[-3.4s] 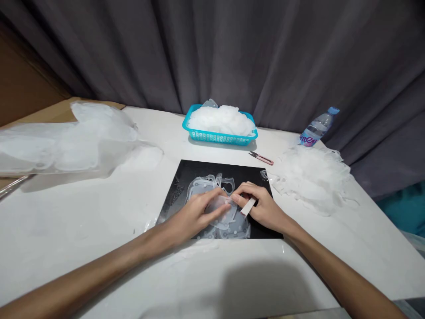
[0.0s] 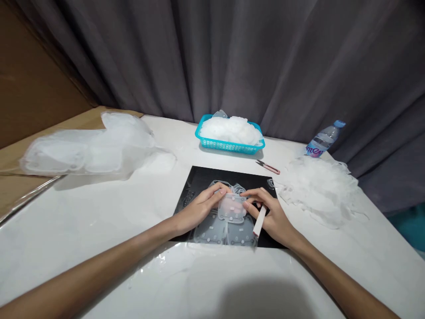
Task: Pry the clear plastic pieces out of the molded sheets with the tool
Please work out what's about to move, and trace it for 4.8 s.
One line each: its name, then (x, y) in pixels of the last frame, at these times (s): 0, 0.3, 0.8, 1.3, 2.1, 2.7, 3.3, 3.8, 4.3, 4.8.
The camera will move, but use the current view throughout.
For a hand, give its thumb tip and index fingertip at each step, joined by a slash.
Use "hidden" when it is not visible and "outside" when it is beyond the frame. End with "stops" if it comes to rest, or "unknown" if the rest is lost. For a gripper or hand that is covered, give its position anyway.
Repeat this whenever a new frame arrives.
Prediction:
white flat pry tool: (260, 221) (261, 218) (264, 217) (259, 211) (266, 138) (232, 114) (250, 214) (248, 216) (246, 225) (250, 226)
clear rounded plastic piece: (232, 207) (233, 205) (236, 200) (237, 197) (248, 139) hidden hidden hidden hidden hidden
left hand: (229, 188)/(233, 198) (226, 182)/(233, 194) (229, 194)/(230, 190) (218, 223)/(220, 194) (223, 218)/(226, 189) (221, 221)/(224, 198) (219, 224)/(223, 201) (220, 225)/(228, 197) stops
right hand: (244, 204)/(241, 197) (246, 200)/(244, 196) (249, 197)/(250, 198) (250, 195)/(249, 195) (259, 142)/(263, 143) (233, 105)/(232, 112) (224, 213)/(223, 212) (222, 216)/(221, 219) (224, 218)/(220, 220) (226, 218)/(222, 219)

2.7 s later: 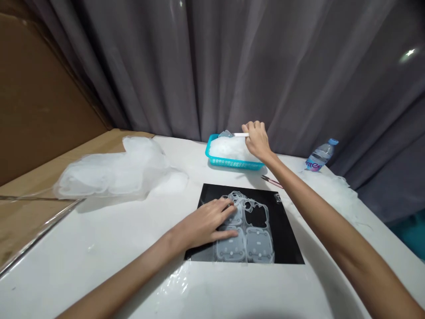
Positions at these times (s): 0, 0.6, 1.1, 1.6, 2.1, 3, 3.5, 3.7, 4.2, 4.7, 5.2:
white flat pry tool: (242, 135) (267, 227) (265, 230) (265, 239) (269, 239) (283, 213) (288, 243) (290, 228) (271, 226) (265, 229) (276, 224)
clear rounded plastic piece: (234, 214) (234, 214) (234, 214) (234, 214) (234, 214) (247, 200) (237, 210) (237, 211) (237, 216) (240, 225) (238, 222)
clear molded plastic sheet: (244, 229) (244, 229) (244, 229) (244, 229) (244, 229) (244, 229) (244, 229) (247, 228) (247, 235) stops
left hand: (240, 236)/(240, 213) (237, 239)/(238, 216) (238, 240)/(242, 212) (237, 239)/(240, 211) (238, 239)/(243, 213) (240, 228)/(239, 196) (245, 207)/(244, 211) (245, 207)/(244, 212) (250, 213)/(246, 216) (255, 221)/(250, 229) (252, 221)/(245, 223)
right hand: (244, 128)/(243, 133) (243, 227)/(242, 227) (241, 230)/(240, 233) (243, 233)/(239, 235) (245, 232)/(240, 234) (260, 194)/(254, 194) (254, 225)/(241, 222) (272, 200)/(257, 205) (251, 214)/(246, 209) (255, 210)/(251, 205) (254, 218)/(250, 221)

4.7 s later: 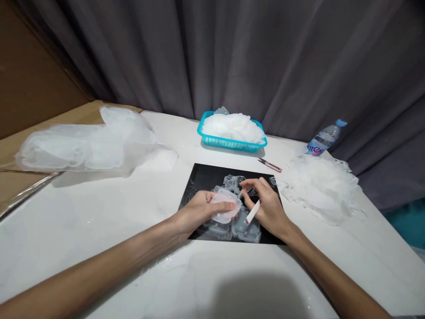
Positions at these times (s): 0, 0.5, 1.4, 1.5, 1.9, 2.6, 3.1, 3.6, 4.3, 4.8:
white flat pry tool: (253, 212) (265, 207) (254, 209) (250, 208) (255, 184) (257, 208) (252, 204) (271, 221) (276, 218) (272, 211)
clear rounded plastic piece: (225, 206) (224, 203) (232, 221) (231, 217) (226, 205) (225, 214) (249, 244) (236, 202) (239, 195) (236, 194)
clear molded plastic sheet: (234, 221) (234, 218) (239, 215) (238, 204) (239, 213) (240, 216) (235, 204) (237, 218) stops
left hand: (242, 203)/(236, 211) (239, 203)/(232, 205) (238, 216)/(239, 224) (240, 224)/(244, 232) (232, 197)/(227, 202) (235, 208)/(233, 211) (245, 236)/(250, 241) (236, 190)/(229, 192) (233, 195)/(227, 185) (229, 197)/(224, 186)
right hand: (244, 193)/(240, 187) (242, 200)/(238, 203) (244, 211)/(243, 212) (247, 208)/(245, 208) (247, 186)/(245, 185) (239, 206)/(237, 198) (245, 190)/(244, 186) (249, 199)/(249, 203) (254, 192)/(252, 193) (251, 190)/(249, 188)

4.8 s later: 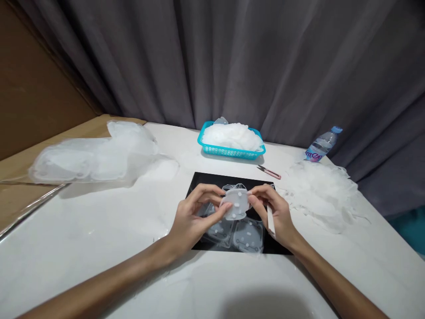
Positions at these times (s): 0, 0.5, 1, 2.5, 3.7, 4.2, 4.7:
white flat pry tool: (271, 220) (258, 225) (268, 236) hidden (252, 211) stops
red-handled thread snips: (270, 173) (270, 173) (270, 173) (270, 173) (260, 191) (259, 195) (335, 168)
clear rounded plastic piece: (235, 203) (231, 209) (236, 217) (225, 223) (231, 217) (226, 214) (225, 211)
left hand: (228, 206)/(222, 195) (229, 213)/(227, 208) (230, 217)/(232, 211) (233, 214)/(234, 212) (225, 214)/(238, 215) (235, 222)/(232, 211) (232, 222)/(231, 215)
right hand: (249, 199)/(247, 197) (243, 205)/(240, 203) (246, 208)/(241, 205) (248, 208)/(248, 201) (259, 189)/(252, 195) (255, 193)/(251, 195) (344, 158)/(322, 165)

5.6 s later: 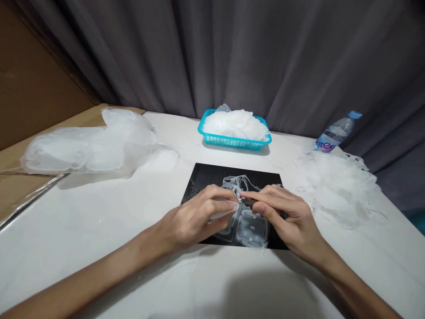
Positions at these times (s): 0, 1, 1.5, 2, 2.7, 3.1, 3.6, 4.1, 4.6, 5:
red-handled thread snips: (254, 204) (249, 206) (248, 207) (250, 211) (250, 211) (252, 207) (273, 187) (276, 171) (278, 170) (265, 190)
clear rounded plastic piece: (224, 211) (225, 214) (226, 216) (224, 220) (223, 220) (223, 217) (222, 206) (221, 201) (228, 207) (230, 212)
left hand: (228, 216)/(239, 212) (230, 220)/(238, 215) (231, 221)/(238, 216) (228, 225)/(236, 221) (231, 226)/(237, 220) (233, 224)/(235, 219) (234, 215)/(231, 203) (234, 211)/(228, 196) (227, 211)/(235, 206) (227, 217)/(237, 212)
right hand: (254, 206)/(240, 194) (256, 210)/(240, 194) (256, 211)/(240, 195) (255, 214)/(239, 199) (256, 215)/(241, 198) (257, 209)/(241, 203) (264, 187)/(252, 179) (273, 168)/(270, 167) (276, 169)/(274, 168) (268, 191)/(255, 182)

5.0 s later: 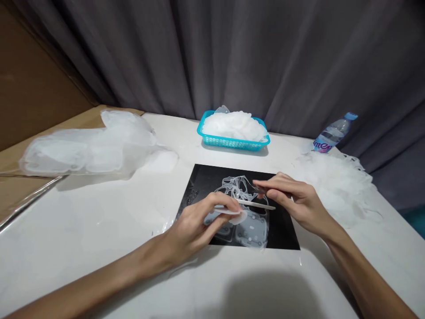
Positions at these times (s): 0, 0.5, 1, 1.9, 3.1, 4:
red-handled thread snips: (264, 191) (257, 207) (255, 208) (254, 210) (257, 206) (256, 212)
left hand: (227, 217)/(237, 212) (227, 217)/(239, 214) (231, 221)/(241, 216) (230, 223)/(242, 217) (229, 222)/(241, 218) (233, 227)/(245, 222)
right hand: (267, 191)/(254, 183) (261, 207)/(246, 201) (260, 209)/(246, 203) (261, 211)/(245, 206) (263, 207)/(248, 202) (262, 212)/(246, 204)

